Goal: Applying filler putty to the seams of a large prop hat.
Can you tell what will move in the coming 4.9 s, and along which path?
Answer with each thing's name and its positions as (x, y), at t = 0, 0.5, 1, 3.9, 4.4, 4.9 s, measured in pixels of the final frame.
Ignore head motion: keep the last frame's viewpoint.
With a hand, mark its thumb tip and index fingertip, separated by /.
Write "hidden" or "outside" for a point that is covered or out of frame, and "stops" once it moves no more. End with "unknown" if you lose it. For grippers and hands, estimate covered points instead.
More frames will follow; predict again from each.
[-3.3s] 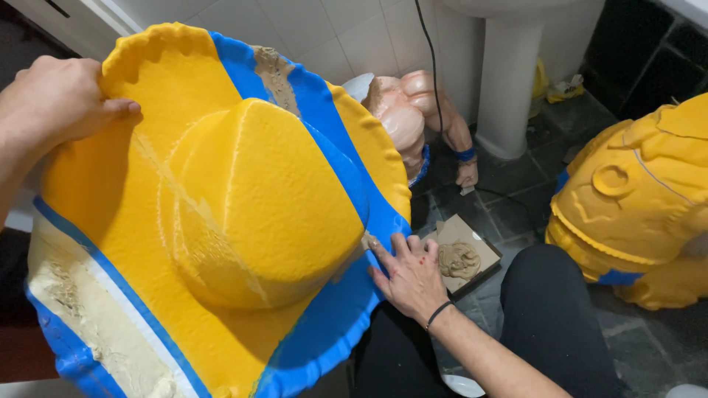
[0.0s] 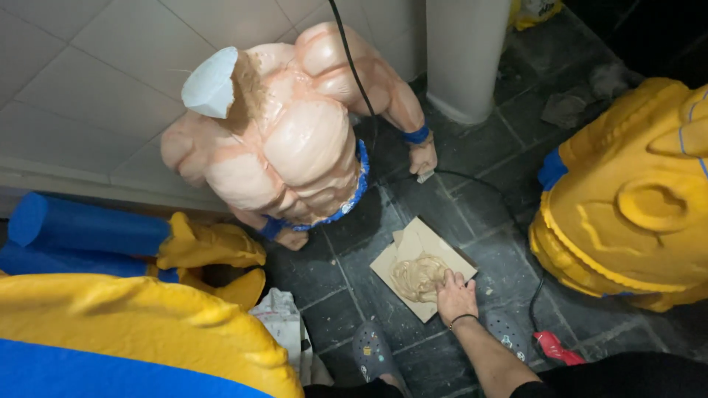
right hand: (440, 291)/(439, 285) (446, 278)/(439, 259) outside outside outside outside

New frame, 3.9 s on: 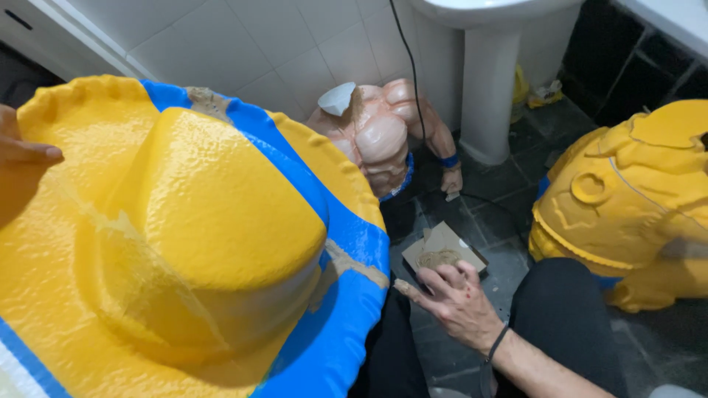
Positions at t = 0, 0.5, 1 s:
right hand: (427, 301)/(398, 284) (412, 290)/(378, 276) (423, 304)/(388, 283)

